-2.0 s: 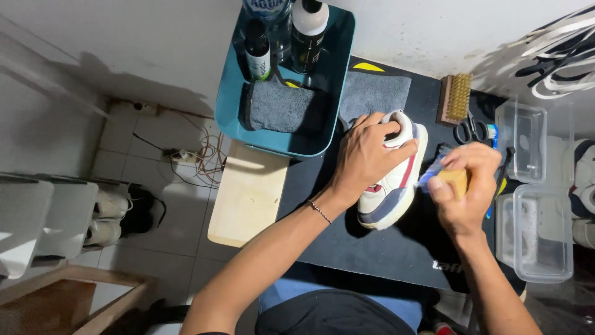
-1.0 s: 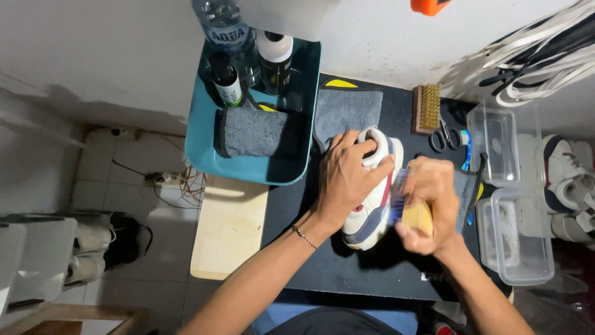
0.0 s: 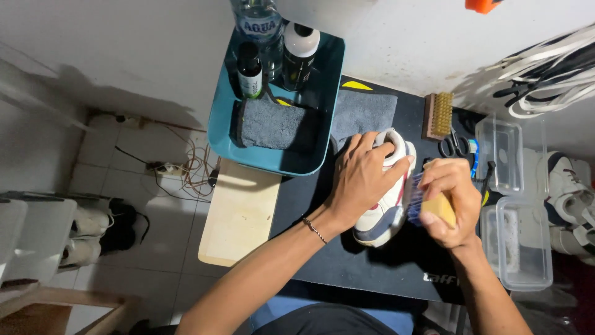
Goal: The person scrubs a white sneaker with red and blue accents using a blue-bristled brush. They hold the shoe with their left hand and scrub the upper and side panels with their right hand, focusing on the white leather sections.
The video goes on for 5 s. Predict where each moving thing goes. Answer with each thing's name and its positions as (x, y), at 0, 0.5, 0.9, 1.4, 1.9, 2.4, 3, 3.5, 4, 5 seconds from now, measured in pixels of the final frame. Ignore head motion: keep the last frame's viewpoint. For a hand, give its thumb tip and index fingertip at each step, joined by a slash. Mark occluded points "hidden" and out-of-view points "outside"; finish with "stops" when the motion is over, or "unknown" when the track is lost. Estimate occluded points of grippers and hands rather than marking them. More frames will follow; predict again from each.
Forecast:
wooden brush with blue bristles: (430, 202) (421, 199) (418, 213) (389, 258) (424, 221) (397, 251) (421, 214) (410, 232) (424, 205) (422, 224)
right hand: (420, 213)/(427, 201) (412, 216)/(419, 204) (402, 231)/(416, 212) (358, 278)/(384, 267) (400, 244)/(423, 231) (374, 264)/(398, 256) (400, 248)/(421, 233) (394, 249)/(414, 232) (409, 219)/(423, 211) (397, 243)/(418, 235)

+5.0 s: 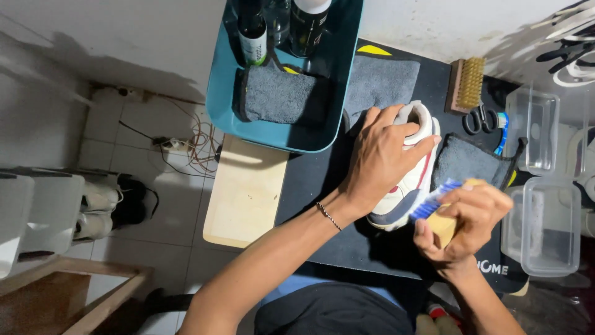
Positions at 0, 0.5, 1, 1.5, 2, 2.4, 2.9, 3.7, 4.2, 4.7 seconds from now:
white sneaker with red and blue accents: (403, 169) (405, 168) (404, 171) (403, 170) (406, 171) (404, 171) (408, 173) (419, 182) (443, 192) (438, 191)
wooden brush with blue bristles: (443, 209) (400, 246) (458, 201) (430, 222) (474, 169) (487, 181) (445, 195) (489, 171) (516, 163) (510, 164)
left hand: (434, 141)/(418, 141) (436, 140)/(419, 133) (431, 139)/(413, 136) (428, 135)/(410, 137) (435, 139)/(413, 132) (429, 138)/(408, 136) (437, 141)/(414, 137) (449, 157)/(426, 150) (456, 180)/(445, 170) (455, 174)/(439, 169)
right hand: (415, 229)/(438, 221) (364, 256)/(393, 258) (429, 215)/(460, 213) (394, 238)/(424, 241) (462, 183)/(482, 178) (499, 194)/(509, 180) (416, 226)/(443, 223) (499, 177)/(498, 160) (563, 166)/(528, 155) (551, 166)/(521, 154)

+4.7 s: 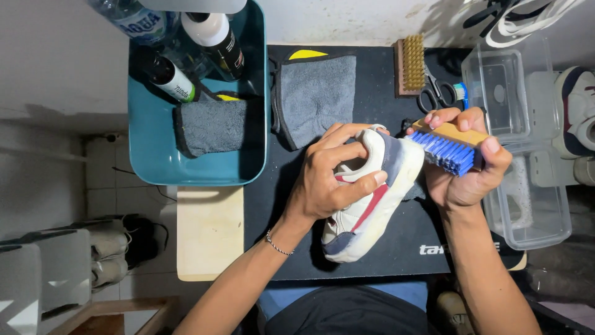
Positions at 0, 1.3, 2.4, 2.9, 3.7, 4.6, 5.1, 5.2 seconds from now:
white sneaker with red and blue accents: (371, 195) (353, 191) (356, 165) (370, 203) (354, 235) (343, 239) stops
wooden brush with blue bristles: (450, 146) (396, 173) (465, 162) (487, 170) (426, 312) (409, 318) (419, 283) (400, 330)
left hand: (381, 175)/(372, 170) (376, 158)/(360, 156) (376, 173)/(336, 149) (372, 186)/(330, 202) (356, 204)/(324, 223) (342, 210)/(321, 221) (336, 209)/(315, 221) (336, 209)/(315, 224)
right hand: (487, 143)/(460, 133) (388, 204)/(406, 181) (517, 154)/(473, 150) (546, 162)/(498, 155) outside/(424, 311) outside/(418, 323) (414, 326)/(422, 307) outside

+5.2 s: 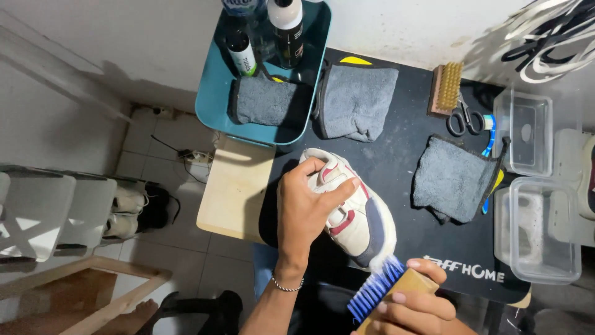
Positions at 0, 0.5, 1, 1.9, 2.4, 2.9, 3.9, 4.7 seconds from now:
white sneaker with red and blue accents: (351, 207) (354, 207) (353, 207) (348, 214) (349, 211) (346, 213) (345, 219) (339, 213)
wooden brush with blue bristles: (390, 298) (426, 245) (397, 291) (395, 288) (392, 275) (413, 241) (394, 277) (417, 206)
left hand: (354, 179)/(332, 189) (360, 180)/(333, 193) (363, 187)/(333, 195) (359, 190)/(333, 191) (356, 185)/(331, 189) (355, 189)/(329, 191) (358, 199)/(333, 194) (341, 191)/(318, 199)
right hand: (391, 313)/(390, 311) (404, 292)/(424, 269) (382, 295)/(391, 299) (368, 311)/(391, 297) (387, 290)/(395, 281) (393, 290)/(411, 270) (382, 310)/(394, 288) (440, 216)/(431, 203)

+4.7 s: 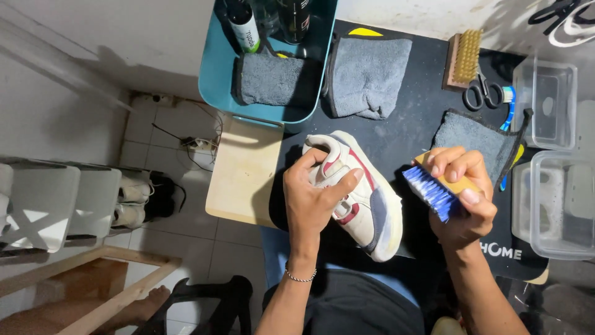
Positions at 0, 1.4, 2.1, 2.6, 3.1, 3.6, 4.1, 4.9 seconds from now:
white sneaker with red and blue accents: (356, 195) (339, 172) (334, 172) (373, 203) (378, 206) (377, 208) (371, 208) (370, 207)
wooden brush with blue bristles: (439, 186) (454, 188) (445, 190) (491, 227) (467, 236) (435, 278) (464, 228) (440, 259)
left hand: (358, 171)/(334, 180) (352, 184)/(313, 159) (352, 198)/(368, 159) (417, 242)/(408, 178) (430, 260)/(410, 186) (430, 265)/(411, 188) stops
right hand: (464, 196)/(453, 182) (480, 198)/(466, 185) (470, 199)/(451, 188) (514, 254)/(497, 232) (448, 283)/(452, 260) (430, 309)/(440, 285) (449, 280)/(457, 257) (423, 282)/(432, 268)

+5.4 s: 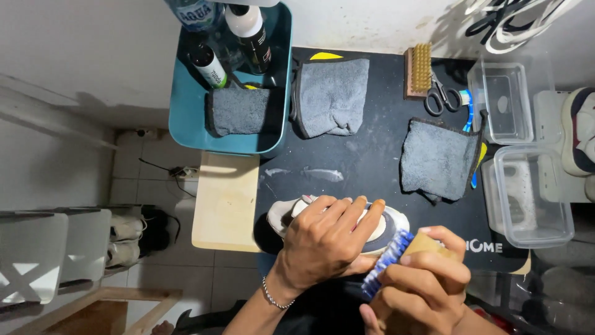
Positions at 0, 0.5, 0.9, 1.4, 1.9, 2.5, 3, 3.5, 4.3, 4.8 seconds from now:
white sneaker with red and blue accents: (338, 224) (337, 219) (338, 227) (338, 223) (337, 224) (338, 219) (342, 222) (337, 224) (335, 229) (344, 200)
wooden brush with blue bristles: (402, 265) (431, 208) (431, 221) (435, 245) (431, 260) (420, 255) (419, 200) (434, 247) (419, 221) (433, 196)
left hand: (393, 258)/(376, 201) (400, 271)/(378, 198) (399, 274)/(378, 205) (397, 277)/(378, 207) (384, 271)/(373, 208) (384, 268)/(375, 210) (389, 270)/(379, 211) (387, 276)/(379, 214) (386, 278)/(378, 216) (410, 223)/(382, 174)
right hand: (371, 299)/(394, 285) (410, 233)/(421, 228) (417, 241)/(421, 234) (435, 278)/(434, 262) (429, 305)/(435, 284) (433, 283)/(426, 282) (411, 211)/(417, 210) (423, 275)/(426, 258) (422, 233)/(420, 224) (431, 206)/(440, 201)

